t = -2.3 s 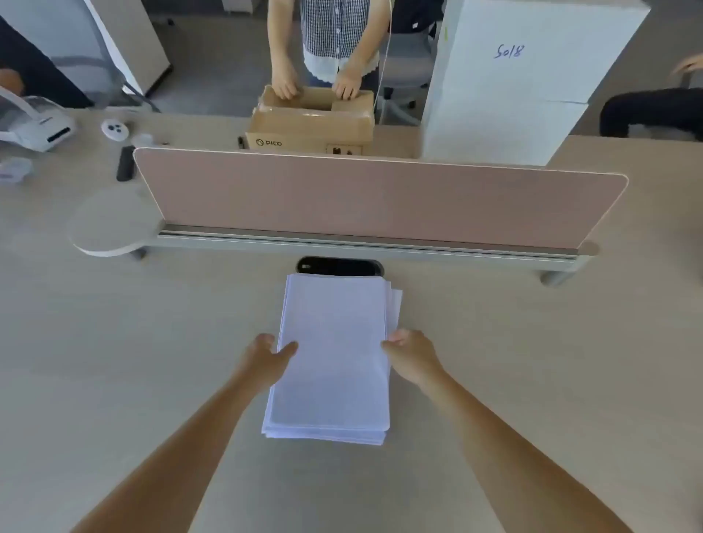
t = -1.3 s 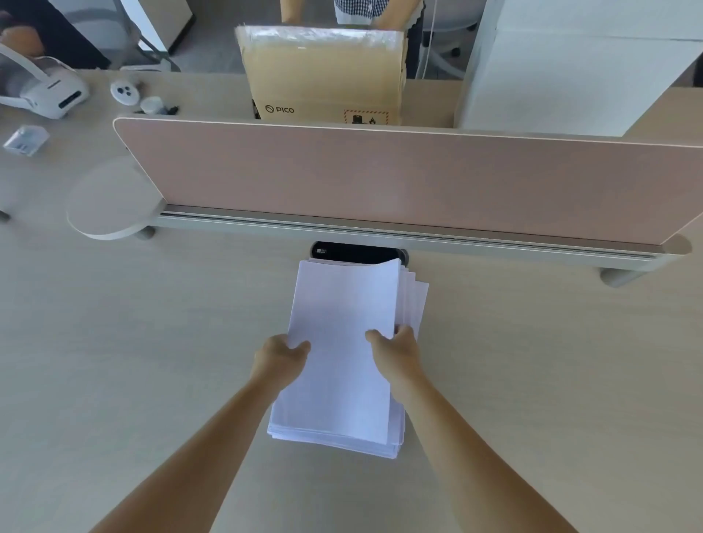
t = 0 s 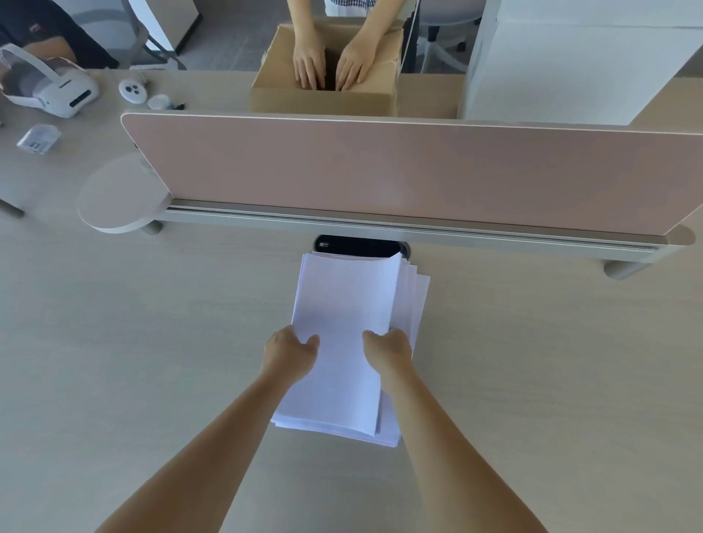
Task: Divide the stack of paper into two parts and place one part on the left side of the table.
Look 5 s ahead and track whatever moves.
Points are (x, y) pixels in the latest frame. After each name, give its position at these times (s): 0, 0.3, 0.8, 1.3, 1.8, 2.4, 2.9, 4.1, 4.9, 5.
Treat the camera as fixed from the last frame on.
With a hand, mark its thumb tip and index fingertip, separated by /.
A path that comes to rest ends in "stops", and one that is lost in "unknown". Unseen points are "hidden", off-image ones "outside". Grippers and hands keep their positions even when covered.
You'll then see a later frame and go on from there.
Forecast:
sheaf of white paper: (339, 340) (329, 340) (142, 397) outside outside outside outside outside outside outside
left hand: (311, 334)/(299, 342) (291, 318)/(271, 325) (72, 394)/(103, 403) outside outside outside outside outside outside outside
right hand: (373, 335)/(374, 336) (364, 341)/(358, 329) (180, 379)/(175, 373) outside outside outside outside outside outside outside

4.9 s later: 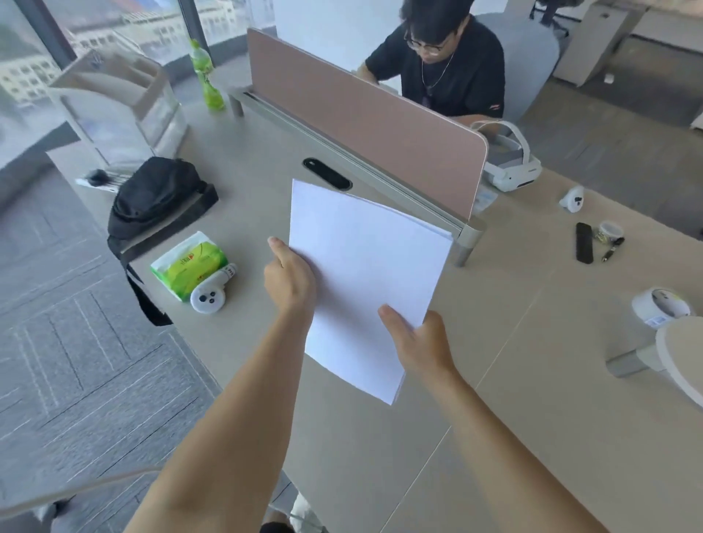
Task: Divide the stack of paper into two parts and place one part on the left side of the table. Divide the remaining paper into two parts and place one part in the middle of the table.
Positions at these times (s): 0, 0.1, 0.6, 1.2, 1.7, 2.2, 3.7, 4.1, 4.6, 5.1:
sheaf of white paper: (362, 286) (348, 270) (285, 196) (287, 200) (293, 191) (281, 213) (288, 208) (283, 203) (283, 203) hidden
left hand: (271, 239)/(301, 261) (257, 225)/(290, 240) (225, 167)/(243, 175) (240, 174)/(246, 180) (247, 151)/(259, 167) (259, 176)/(262, 186) (287, 169)/(276, 174) (324, 181)/(320, 201) (628, 412)/(574, 429) outside
right hand: (383, 308)/(380, 314) (372, 300)/(370, 310) (307, 220)/(312, 224) (296, 219)/(299, 227) (293, 208)/(292, 205) (305, 228)/(300, 234) (322, 211)/(324, 220) (374, 219)/(377, 233) outside unknown

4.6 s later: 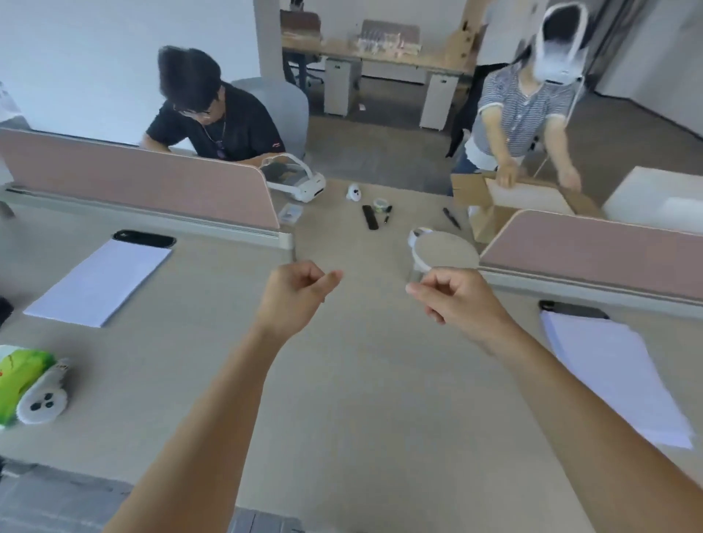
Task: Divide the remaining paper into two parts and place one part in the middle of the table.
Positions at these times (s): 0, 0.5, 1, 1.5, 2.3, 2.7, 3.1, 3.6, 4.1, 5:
sheaf of white paper: (615, 374) (615, 374) (615, 374) (615, 374) (615, 374) (610, 365) (605, 366) (599, 367) (602, 365) (623, 340)
left hand: (339, 272)/(323, 295) (554, 390)/(537, 418) outside/(686, 444) (681, 379)/(674, 396) (579, 347)/(559, 361) (575, 354)/(584, 360) (584, 353)/(566, 364) (577, 355)/(557, 366) (581, 355)/(560, 365) (603, 331)/(589, 338)
right hand: (407, 287)/(424, 305) outside outside outside (657, 355)/(675, 358) (639, 352)/(641, 360) (634, 351)/(633, 355) (626, 357)/(630, 362) (634, 350)/(636, 348) (663, 338)/(653, 346)

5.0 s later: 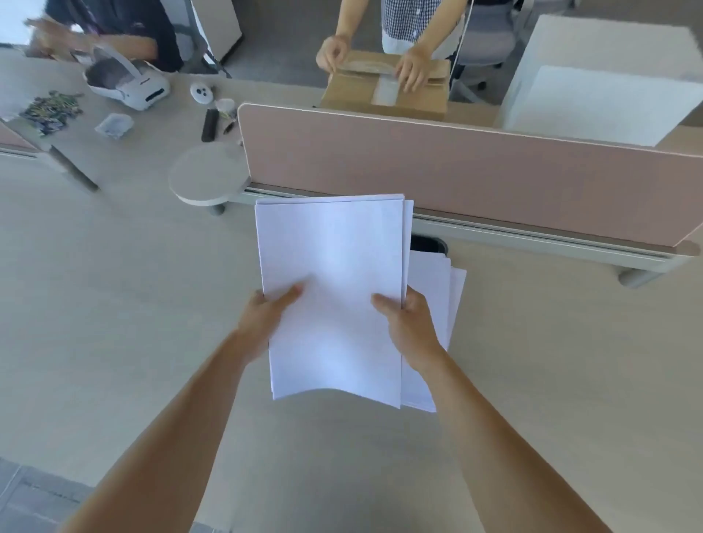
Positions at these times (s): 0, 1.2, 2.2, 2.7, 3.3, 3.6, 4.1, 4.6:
sheaf of white paper: (334, 297) (180, 345) (139, 343) (102, 354) (113, 359) (118, 343) (63, 315) outside
left hand: (305, 285)/(306, 291) (160, 352)/(149, 341) (107, 332)/(105, 330) (84, 344)/(80, 326) (111, 361)/(104, 344) (103, 350)/(110, 334) (61, 316)/(55, 317) outside
right hand: (376, 298)/(373, 305) (228, 330)/(225, 323) (192, 317)/(195, 313) (153, 340)/(149, 331) (161, 353)/(158, 334) (163, 334)/(166, 324) (112, 299)/(105, 294) outside

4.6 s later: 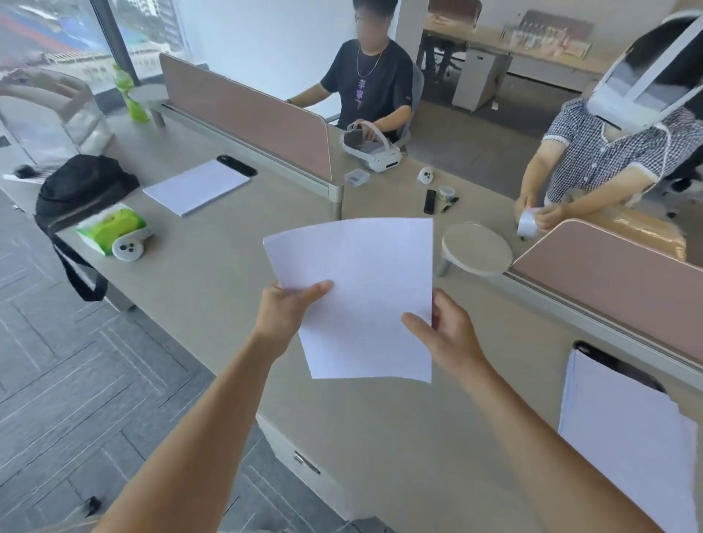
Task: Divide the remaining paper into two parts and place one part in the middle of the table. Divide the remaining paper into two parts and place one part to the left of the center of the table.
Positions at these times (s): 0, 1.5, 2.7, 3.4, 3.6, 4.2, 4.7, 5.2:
sheaf of white paper: (362, 299) (309, 267) (319, 267) (373, 255) stops
sheaf of white paper: (626, 442) (626, 442) (626, 442) (626, 442) (626, 442) (626, 442) (626, 442) (588, 432)
left hand: (331, 287)/(328, 283) (286, 227)/(282, 237) (301, 232)/(293, 232) (420, 304)/(402, 312) (499, 360)/(480, 367) (585, 440)/(569, 438) (604, 419)/(587, 425) (589, 412)/(580, 417)
right hand: (403, 313)/(406, 301) (327, 244)/(321, 251) (348, 248)/(346, 260) (473, 333)/(473, 351) (581, 418)/(579, 438) outside outside (678, 454)/(681, 471)

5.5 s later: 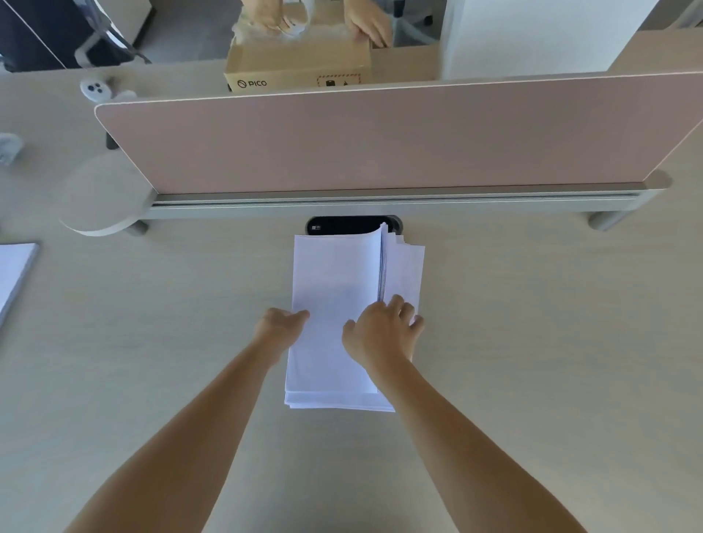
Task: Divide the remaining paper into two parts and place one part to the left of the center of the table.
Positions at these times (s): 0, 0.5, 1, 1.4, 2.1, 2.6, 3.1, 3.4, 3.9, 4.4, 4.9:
sheaf of white paper: (336, 314) (329, 312) (338, 309) (284, 300) (129, 374) (113, 387) (106, 401) (109, 397) (112, 393) (121, 390) (134, 380)
left hand: (306, 314)/(294, 328) (305, 314)/(295, 327) (299, 302)/(292, 324) (225, 298)/(233, 305) outside/(8, 431) outside outside outside outside outside (1, 438)/outside
right hand: (358, 319)/(377, 325) (351, 304)/(366, 302) (381, 310)/(367, 295) (315, 325)/(302, 315) (89, 424)/(84, 412) (40, 443)/(36, 426) outside/(32, 426) (8, 457)/(48, 422) (23, 444)/(51, 415) (47, 446)/(39, 432) (47, 442)/(55, 418)

